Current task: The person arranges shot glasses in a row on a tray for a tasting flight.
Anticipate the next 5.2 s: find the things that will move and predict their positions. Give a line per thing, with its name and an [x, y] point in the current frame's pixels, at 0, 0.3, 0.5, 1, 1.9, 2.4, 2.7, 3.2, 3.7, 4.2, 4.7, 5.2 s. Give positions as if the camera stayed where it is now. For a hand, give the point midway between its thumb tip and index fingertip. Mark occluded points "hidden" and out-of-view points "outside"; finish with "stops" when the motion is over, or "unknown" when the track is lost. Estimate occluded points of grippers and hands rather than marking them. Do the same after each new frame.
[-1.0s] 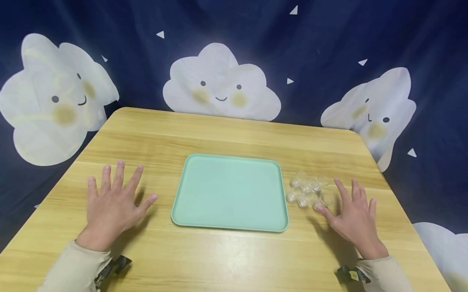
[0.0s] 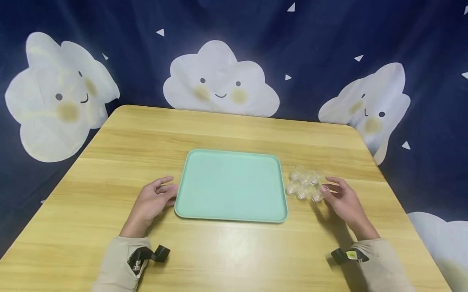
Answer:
clear shot glass: [320, 193] [320, 193] [320, 193] [320, 195] [324, 190] [323, 178] [317, 172] [300, 166] [281, 164] [267, 162] [255, 160] [242, 162]
left hand: [173, 183] [175, 186] [175, 188] [176, 195] stops
right hand: [325, 182] [322, 184] [321, 186] [317, 193] [322, 184] [322, 172] [315, 167] [298, 164] [278, 160] [264, 158] [251, 158] [237, 159]

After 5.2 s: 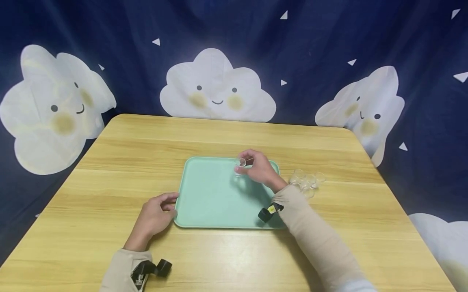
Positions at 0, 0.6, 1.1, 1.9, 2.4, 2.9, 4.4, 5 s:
clear shot glass: [240, 167] [227, 167] [217, 166] [200, 165] [195, 166] stops
right hand: [235, 164] [220, 166] [212, 163] [194, 162] [188, 162] [187, 162] [211, 149] [236, 140]

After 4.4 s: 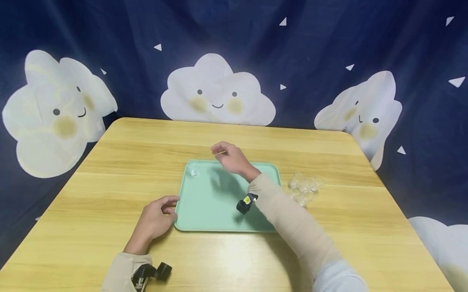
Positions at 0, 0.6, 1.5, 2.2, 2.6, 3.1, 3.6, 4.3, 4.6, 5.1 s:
right hand: [211, 152] [237, 143] [283, 143] [308, 152] [317, 157] [322, 162] [321, 169] [316, 182] stops

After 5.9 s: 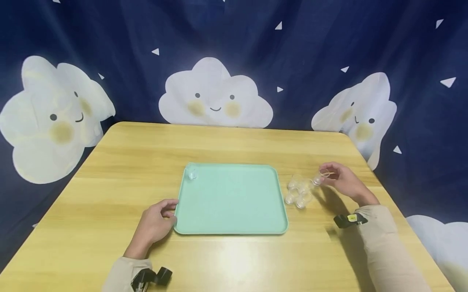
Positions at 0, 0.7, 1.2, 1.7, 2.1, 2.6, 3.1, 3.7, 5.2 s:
clear shot glass: [320, 178] [323, 167] [317, 162] [306, 160] [294, 161] [279, 160] [263, 162] [243, 165] [217, 170]
right hand: [319, 174] [322, 162] [316, 157] [304, 156] [293, 157] [276, 157] [260, 159] [239, 163] [212, 167]

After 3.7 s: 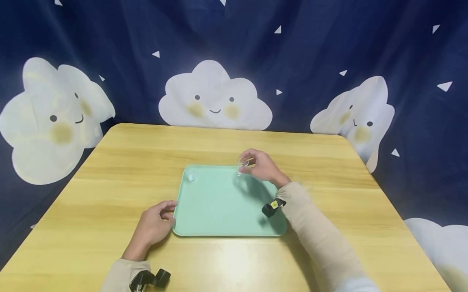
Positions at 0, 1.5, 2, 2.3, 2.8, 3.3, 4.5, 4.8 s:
clear shot glass: [242, 166] [217, 171] [212, 172] [211, 173] stops
right hand: [238, 164] [212, 169] [207, 169] [206, 170] [205, 170] [204, 170] [246, 163] [267, 162]

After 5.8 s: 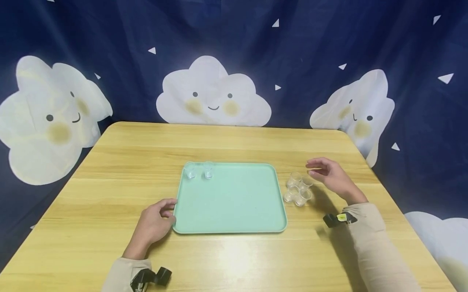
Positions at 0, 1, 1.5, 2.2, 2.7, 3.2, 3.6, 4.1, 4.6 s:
clear shot glass: [303, 185] [304, 185] [307, 183] [312, 174] [313, 164] [306, 158] [294, 156] [278, 156] [265, 159]
right hand: [308, 169] [304, 186] [306, 185] [310, 173] [310, 163] [305, 155] [292, 153] [275, 155] [261, 157]

